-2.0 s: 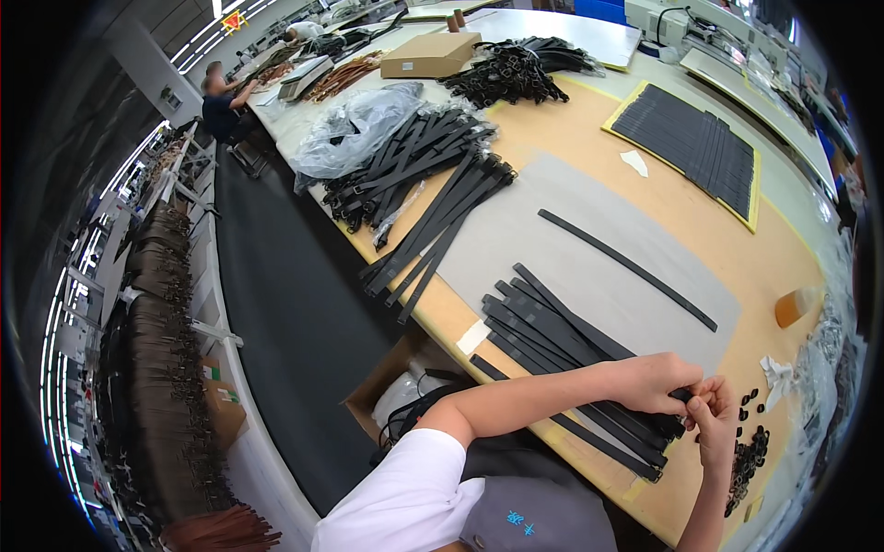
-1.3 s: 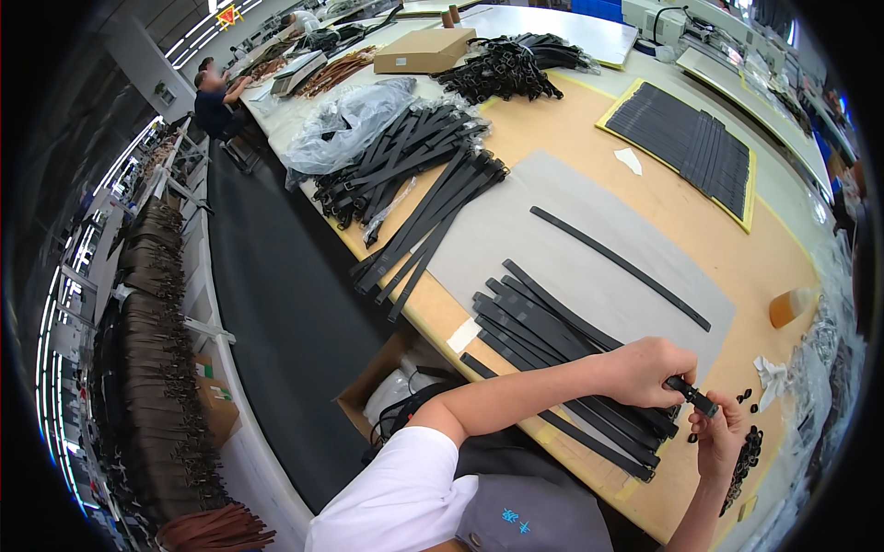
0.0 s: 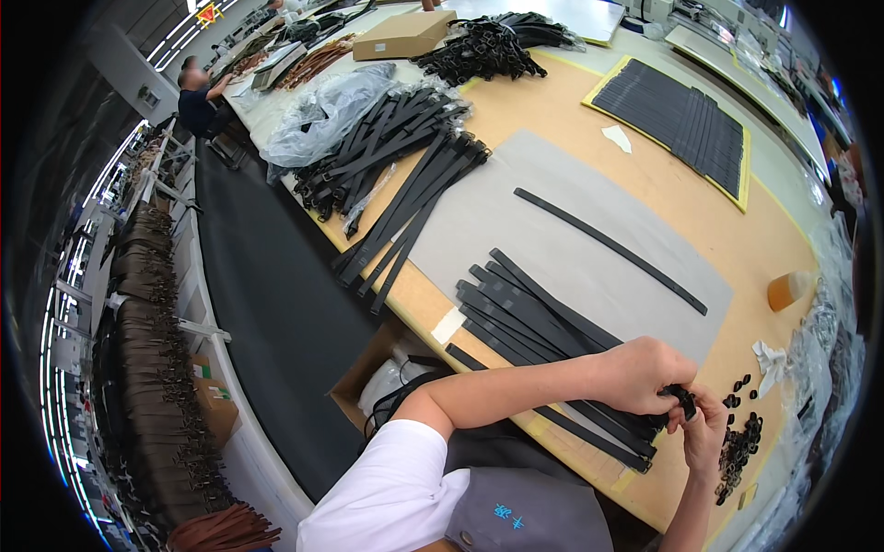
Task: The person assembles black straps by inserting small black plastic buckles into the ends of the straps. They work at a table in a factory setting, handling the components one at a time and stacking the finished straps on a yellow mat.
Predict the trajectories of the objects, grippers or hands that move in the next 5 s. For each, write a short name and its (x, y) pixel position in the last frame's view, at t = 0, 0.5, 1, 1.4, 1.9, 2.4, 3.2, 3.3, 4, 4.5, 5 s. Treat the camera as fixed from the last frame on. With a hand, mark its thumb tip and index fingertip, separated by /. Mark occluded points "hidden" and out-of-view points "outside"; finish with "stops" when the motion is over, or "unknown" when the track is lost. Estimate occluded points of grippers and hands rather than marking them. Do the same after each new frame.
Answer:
black strap: (584, 327) (584, 329) (585, 337) (600, 345) (599, 346) (599, 346) (596, 344) (598, 344) (611, 366) (597, 397) (574, 442)
left hand: (669, 403)/(678, 385) (662, 408)/(672, 394) (665, 409)/(679, 394) (658, 402)/(670, 391) (654, 401)/(666, 389) (654, 400)/(667, 389) (656, 407)/(666, 394) (657, 407)/(667, 397) (649, 432)/(662, 424) (609, 465)/(625, 448) (561, 437)/(579, 428)
right hand: (688, 410)/(681, 383) (666, 396)/(666, 397) (679, 402)/(673, 406) (677, 399)/(670, 404) (676, 401)/(671, 406) (676, 400)/(671, 407) (671, 401)/(667, 408) (670, 403)/(668, 410) (660, 429)/(653, 433) (624, 464)/(618, 476) (610, 513)/(599, 518)

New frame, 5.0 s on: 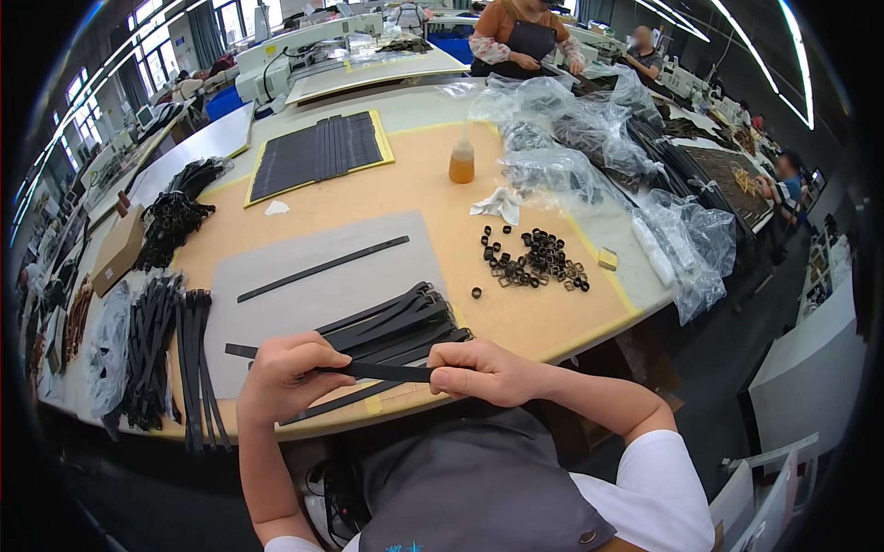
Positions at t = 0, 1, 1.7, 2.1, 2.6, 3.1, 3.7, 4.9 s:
black strap: (325, 266) (322, 276) (354, 302) (355, 310) (356, 314) (345, 315) (340, 318) (339, 333)
small metal buckle: hidden hidden hidden hidden hidden (476, 284) (475, 289) (433, 317)
left hand: (349, 379)/(342, 361) (349, 308)/(348, 289) (414, 302)/(415, 284) (409, 309)/(410, 287) (422, 313)/(423, 286) (413, 307)/(413, 289) (414, 307)/(412, 295) (426, 329)/(420, 318)
right hand: (432, 375)/(449, 389) (379, 281)/(385, 277) (448, 279)/(439, 281) (440, 289)/(439, 283) (486, 272)/(489, 272) (491, 271)/(494, 269) (479, 292)/(480, 285) (434, 323)/(439, 312)

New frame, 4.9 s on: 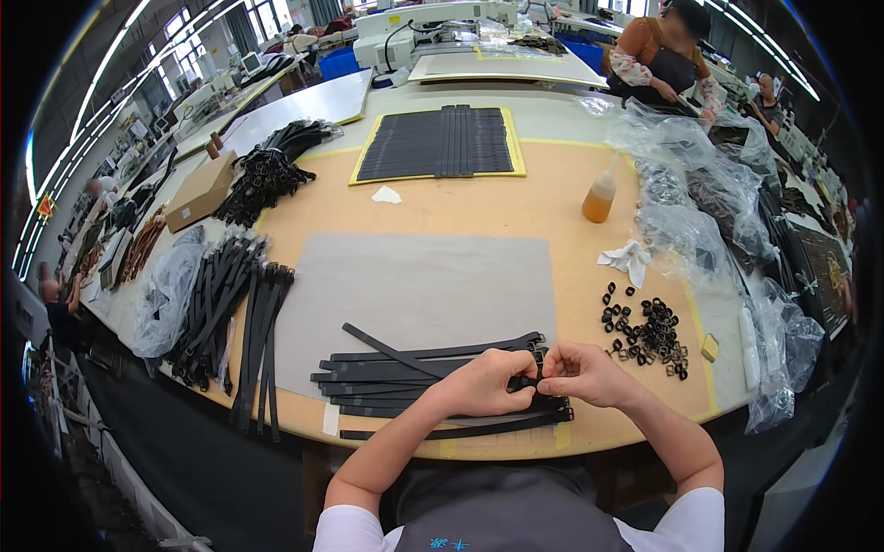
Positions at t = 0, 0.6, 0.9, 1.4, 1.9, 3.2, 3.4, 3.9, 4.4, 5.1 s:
black strap: (437, 373) (436, 367) (452, 357) (439, 367) (436, 364) (434, 368) (433, 369) (428, 378) (435, 364) hidden
small metal buckle: (540, 379) (543, 366) (538, 352) (537, 374) (533, 368) hidden hidden hidden (547, 371) hidden
left hand: (530, 393)/(527, 378) (530, 381)/(528, 360) (521, 366)/(518, 346) (524, 382)/(523, 366) (513, 378)/(515, 358) (518, 379)/(518, 364) (514, 383)/(518, 372) (510, 403)/(512, 386) (405, 367)/(404, 352) (411, 396)/(391, 360)
right hand: (540, 388)/(548, 376) (543, 369)/(553, 355) (578, 340)/(557, 342) (533, 370)/(529, 366) (531, 366)/(531, 370) (527, 368)/(533, 374) (525, 373)/(530, 380) (521, 391)/(533, 405) (535, 372)/(558, 379) (428, 393)/(439, 340)

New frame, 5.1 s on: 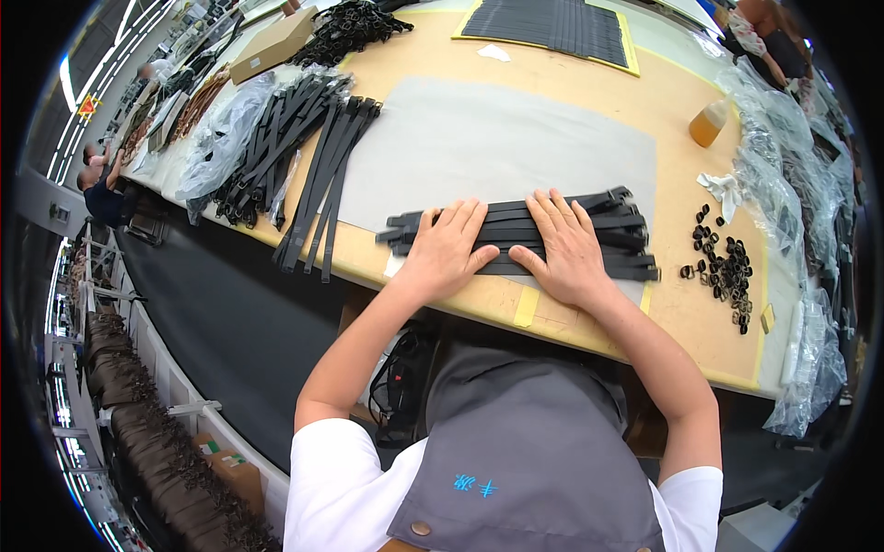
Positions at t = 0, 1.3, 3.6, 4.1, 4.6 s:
bundle of black buckled straps: (508, 237) (544, 270) (510, 230) (340, 165) (335, 179)
left hand: (493, 250)/(480, 206) (498, 329)/(508, 343) (514, 289)/(527, 275) (332, 214)/(344, 211) (331, 225)/(336, 229)
right hand: (514, 249)/(537, 196) (544, 266)/(527, 230) (533, 161)/(492, 162) (344, 112)/(337, 122) (307, 175)/(311, 156)

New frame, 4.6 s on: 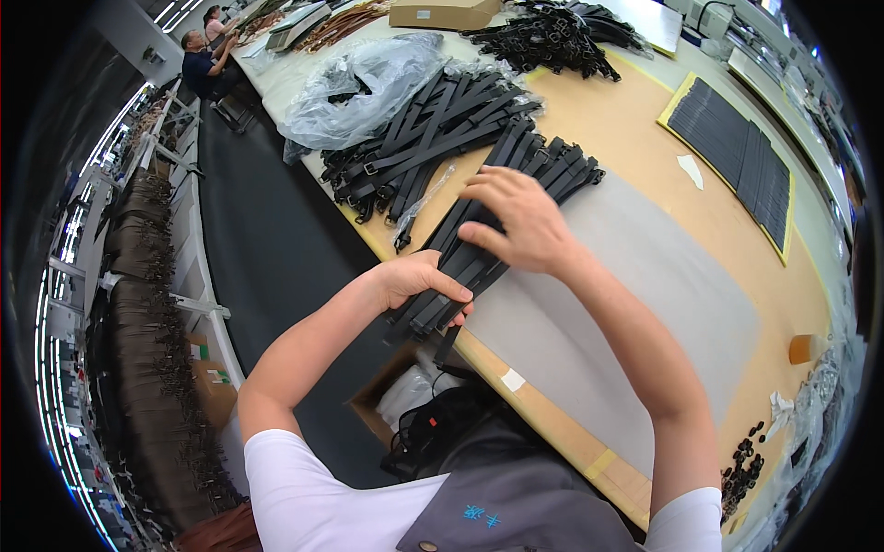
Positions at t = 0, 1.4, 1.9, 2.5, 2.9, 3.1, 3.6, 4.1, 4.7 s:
bundle of black buckled straps: (490, 235) (500, 226) (500, 193) stops
loose heap of black straps: (421, 138) (424, 105) (415, 108) stops
gray sheet mat: (615, 310) (615, 310) (615, 310) (626, 327) (633, 332) (629, 340) (703, 310) (715, 322) (715, 322)
left hand: (468, 295)/(467, 295) (398, 144)/(407, 132) (498, 280)/(511, 221) (479, 232)/(502, 199) unknown
right hand: (468, 225)/(477, 195) (447, 234)/(453, 223) (632, 187)/(619, 183) (726, 328)/(745, 302) (727, 328)/(747, 307) (729, 332)/(743, 320) (780, 303)/(785, 305) (789, 257)/(789, 262) (792, 246)/(786, 248)

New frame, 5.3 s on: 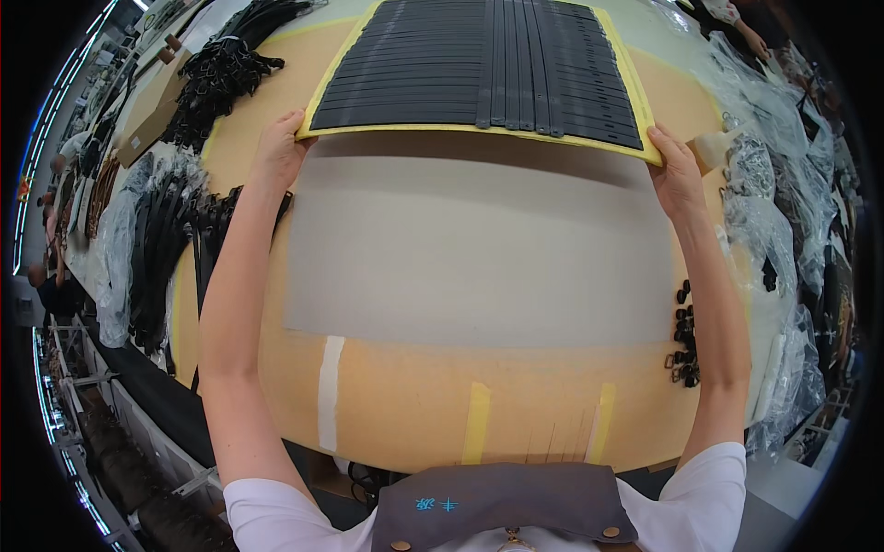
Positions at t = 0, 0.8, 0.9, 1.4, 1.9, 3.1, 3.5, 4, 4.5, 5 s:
yellow board lined with black straps: (477, 69) (473, 285) (470, 279) (470, 252) (472, 267) (469, 280) stops
small set of flat black straps: (519, 62) (518, 310) (515, 304) (519, 278) (519, 282) (517, 265) (520, 272) (515, 264) (515, 260) (491, 205)
left hand: (299, 109)/(313, 105) (282, 380)/(294, 364) (284, 374)/(293, 356) (283, 328)/(292, 311) (317, 363)/(292, 332) (328, 386)/(290, 348) (355, 395)/(332, 356) (360, 390)/(355, 355) (428, 414)/(409, 362) (432, 414)/(411, 362)
right hand: (655, 128)/(639, 117) (637, 395)/(628, 373) (633, 390)/(628, 372) (628, 375)/(630, 362) (654, 319)/(654, 312) (522, 124)/(490, 101) (515, 305)/(459, 264) (506, 322)/(456, 277) (550, 364)/(473, 326) (488, 293)/(427, 228)

